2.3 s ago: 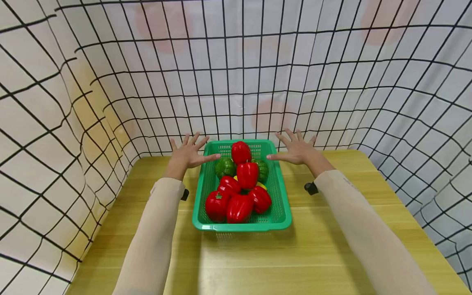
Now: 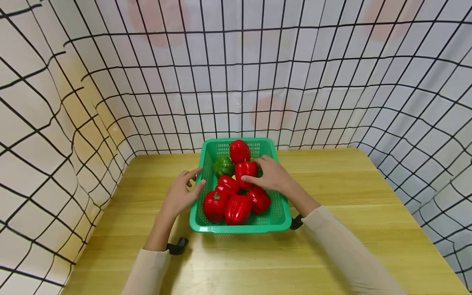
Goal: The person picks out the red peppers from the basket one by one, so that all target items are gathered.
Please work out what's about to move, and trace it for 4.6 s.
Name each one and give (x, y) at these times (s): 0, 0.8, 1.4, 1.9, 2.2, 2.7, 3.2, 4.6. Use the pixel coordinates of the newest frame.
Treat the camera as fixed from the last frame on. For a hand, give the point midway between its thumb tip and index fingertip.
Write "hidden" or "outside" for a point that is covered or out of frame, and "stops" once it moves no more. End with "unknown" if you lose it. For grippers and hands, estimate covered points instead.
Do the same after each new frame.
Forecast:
red bell pepper: (246, 174) (244, 173) (248, 169) (268, 160) (282, 153) (293, 158) (297, 162) (296, 162)
right hand: (251, 170) (248, 171) (253, 166) (272, 156) (287, 149) (298, 153) (302, 157) (302, 160)

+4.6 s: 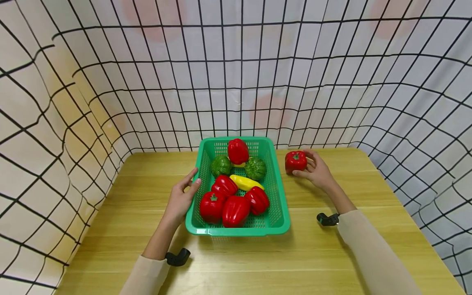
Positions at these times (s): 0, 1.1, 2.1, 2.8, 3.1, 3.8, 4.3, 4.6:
red bell pepper: (257, 201) (257, 201) (259, 205) (259, 204) (257, 200) (249, 193) (248, 186) (248, 181)
right hand: (302, 160) (262, 162) (249, 192) (250, 194) (250, 191) (248, 189) (247, 185) (247, 181)

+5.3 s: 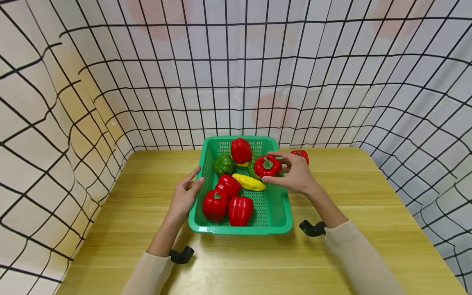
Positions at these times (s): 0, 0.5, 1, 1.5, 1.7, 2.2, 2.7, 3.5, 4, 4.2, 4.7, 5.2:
red bell pepper: (267, 167) (302, 156) (324, 155) (322, 160) (321, 161) (319, 162) stops
right hand: (269, 165) (304, 154) (327, 151) (327, 156) (325, 157) (322, 158) (328, 156) (297, 147) (266, 148) (259, 149) (250, 151) (247, 154)

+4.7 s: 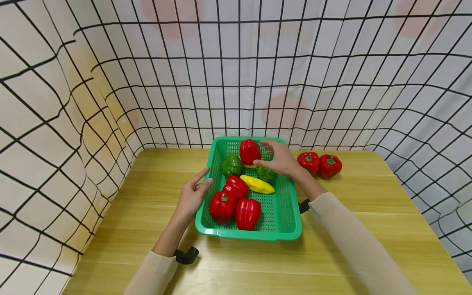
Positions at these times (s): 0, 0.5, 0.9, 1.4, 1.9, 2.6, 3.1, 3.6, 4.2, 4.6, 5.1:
red bell pepper: (250, 152) (249, 154) (249, 156) (249, 158) (249, 165) (256, 162) (276, 159) (305, 161) (317, 175) (315, 180) (314, 181)
right hand: (260, 152) (257, 154) (256, 155) (256, 159) (253, 162) (258, 160) (280, 156) (306, 156) (317, 172) (318, 177) (318, 179)

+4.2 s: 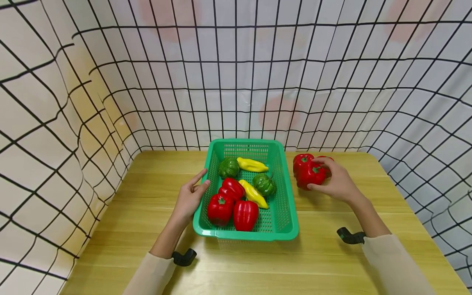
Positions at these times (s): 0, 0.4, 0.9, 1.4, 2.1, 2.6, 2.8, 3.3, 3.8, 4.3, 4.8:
red bell pepper: (312, 175) (311, 181) (309, 181) stops
red bell pepper: (246, 216) (246, 216) (246, 216) (246, 216) (246, 216) (246, 216) (246, 216) (246, 216) (245, 216) (245, 213) (248, 202)
right hand: (313, 172) (313, 178) (314, 180) (317, 175) (291, 173) (263, 184) (255, 187) (248, 200) (249, 211) (247, 206) (251, 196)

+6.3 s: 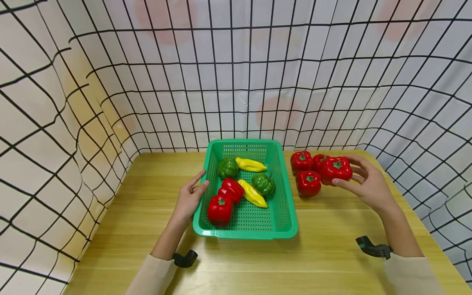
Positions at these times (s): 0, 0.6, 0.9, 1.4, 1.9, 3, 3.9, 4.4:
red bell pepper: (336, 170) (336, 180) (333, 183) stops
right hand: (341, 167) (341, 176) (338, 178) (338, 178) (348, 168) (262, 172) (238, 189) (239, 193)

